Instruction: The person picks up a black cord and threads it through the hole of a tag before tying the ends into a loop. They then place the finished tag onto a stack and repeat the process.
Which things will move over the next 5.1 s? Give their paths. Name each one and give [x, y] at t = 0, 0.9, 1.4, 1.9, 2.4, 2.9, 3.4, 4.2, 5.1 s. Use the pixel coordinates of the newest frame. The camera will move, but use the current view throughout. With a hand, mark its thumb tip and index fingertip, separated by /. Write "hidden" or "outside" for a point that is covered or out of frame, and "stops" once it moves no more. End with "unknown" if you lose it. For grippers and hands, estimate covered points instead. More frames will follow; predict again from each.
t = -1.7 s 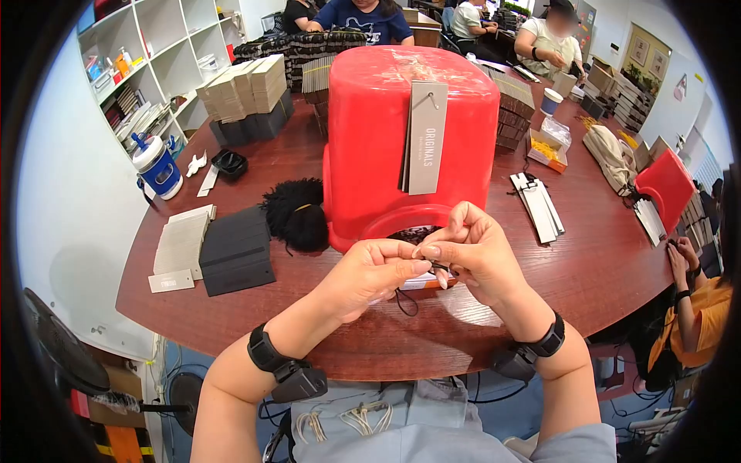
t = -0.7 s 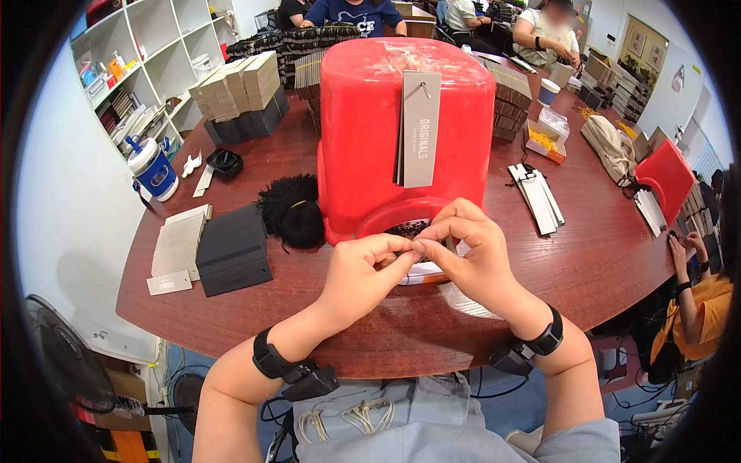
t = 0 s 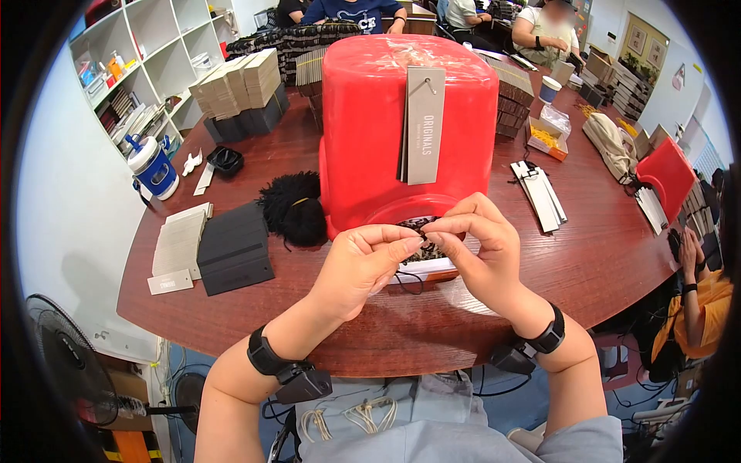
black cord: [408, 275] [407, 276] [405, 276] [411, 277] [410, 273] [406, 274] [409, 253] [416, 234] [411, 257]
left hand: [411, 240]/[420, 236] [404, 233]/[416, 234] [402, 232]/[412, 237] [416, 246]/[422, 244] [409, 235]/[419, 239] [404, 234]/[413, 233] [403, 232]/[409, 225] [401, 228]/[409, 227] [403, 243]/[410, 240]
right hand: [435, 237]/[431, 228] [431, 248]/[427, 232] [439, 239]/[436, 223] [432, 233]/[424, 228] [429, 242]/[432, 232] [435, 229]/[436, 221] [425, 240]/[415, 239] [440, 231]/[444, 233] [419, 250]/[419, 246]

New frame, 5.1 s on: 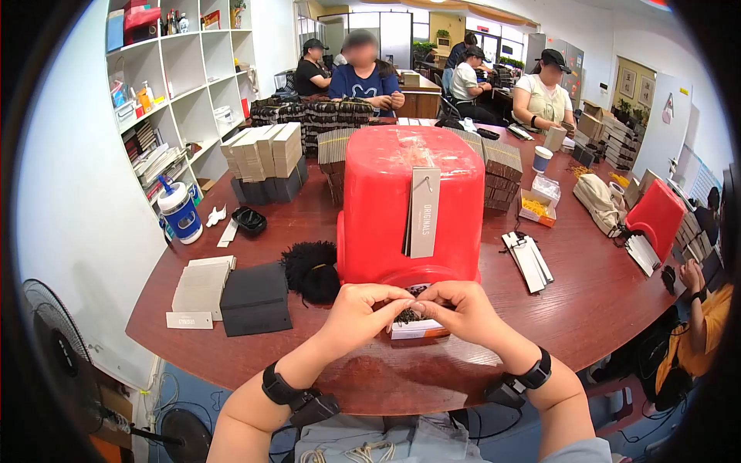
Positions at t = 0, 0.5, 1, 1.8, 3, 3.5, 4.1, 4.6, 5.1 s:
black cord: [411, 313] [458, 225] [465, 183] [435, 196] [491, 197] [469, 204] [516, 209] [426, 172] [479, 208]
grey ORIGINALS tag with black backing: [424, 212] [424, 212] [412, 200] [418, 220] [418, 247] [421, 249] [421, 269] [415, 233] [544, 210]
left hand: [405, 301]/[410, 299] [394, 228]/[379, 230] [416, 222]/[394, 212] [414, 221]/[412, 208] [411, 247]/[419, 229] [414, 248]/[420, 230] [413, 265]/[421, 250] [406, 229]/[406, 208] [414, 225]/[422, 215]
right hand: [417, 306]/[418, 304] [466, 228]/[460, 229] [487, 191]/[481, 193] [448, 207]/[445, 211] [545, 172]/[537, 168] [485, 198]/[482, 173] [575, 174]/[584, 174] [464, 225]/[455, 236] [543, 207]/[547, 214]

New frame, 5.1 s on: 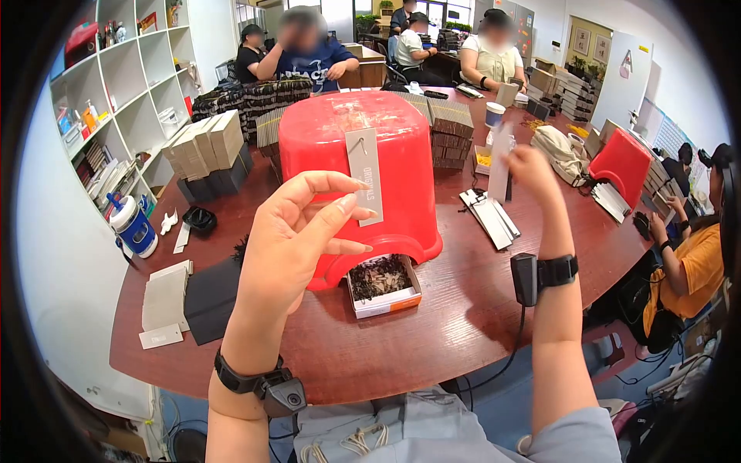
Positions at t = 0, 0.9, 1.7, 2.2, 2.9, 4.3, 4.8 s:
black cord: [427, 168] [470, 191] [472, 186] hidden hidden hidden hidden
grey ORIGINALS tag with black backing: [500, 162] [492, 217] [488, 217] [480, 219] stops
left hand: [347, 194]/[356, 182] [338, 193]/[348, 192] [342, 197]/[354, 193] [350, 202]/[361, 197] [344, 205]/[357, 203] [277, 285]/[282, 263] [281, 286]/[277, 263]
right hand: [500, 160]/[505, 167] [479, 193]/[479, 193] [474, 180]/[471, 174] [459, 194]/[474, 178] [481, 223]/[493, 201] [293, 276]/[299, 272] [287, 278]/[292, 268]

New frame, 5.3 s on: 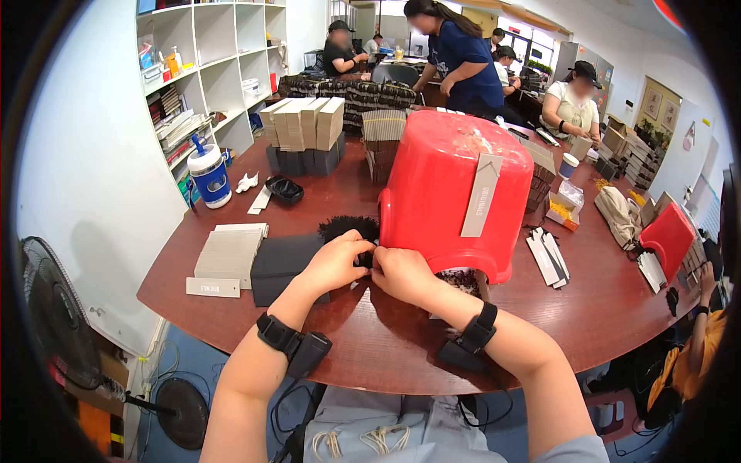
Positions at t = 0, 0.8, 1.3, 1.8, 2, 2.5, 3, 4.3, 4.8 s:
black cord: hidden [390, 310] [432, 300] [440, 279] [438, 279] [473, 269] [467, 263] [449, 300] [447, 301]
left hand: [366, 272]/[371, 249] [358, 266]/[369, 244] [427, 285]/[448, 306] [425, 227]/[437, 228] [428, 231]/[441, 229] [455, 279]/[471, 270] [454, 263]/[442, 213] [447, 262]/[455, 265] [445, 268]/[450, 270]
right hand: [376, 270]/[382, 262] [415, 338]/[418, 337] [444, 310]/[451, 306] [459, 331]/[467, 327] [457, 331]/[462, 327] [475, 275]/[475, 262] [486, 267]/[483, 261] [457, 297]/[453, 288] [471, 278]/[465, 270]

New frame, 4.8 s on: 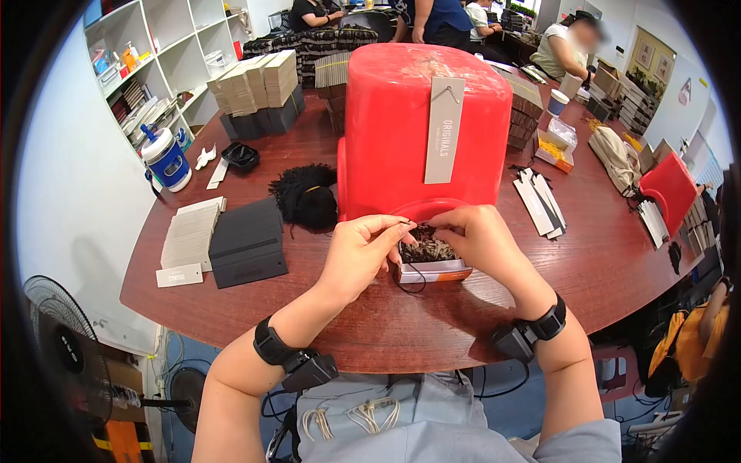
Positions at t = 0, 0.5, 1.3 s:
right hand: [443, 234]/[435, 225] [444, 223]/[445, 211] [441, 224]/[439, 214]

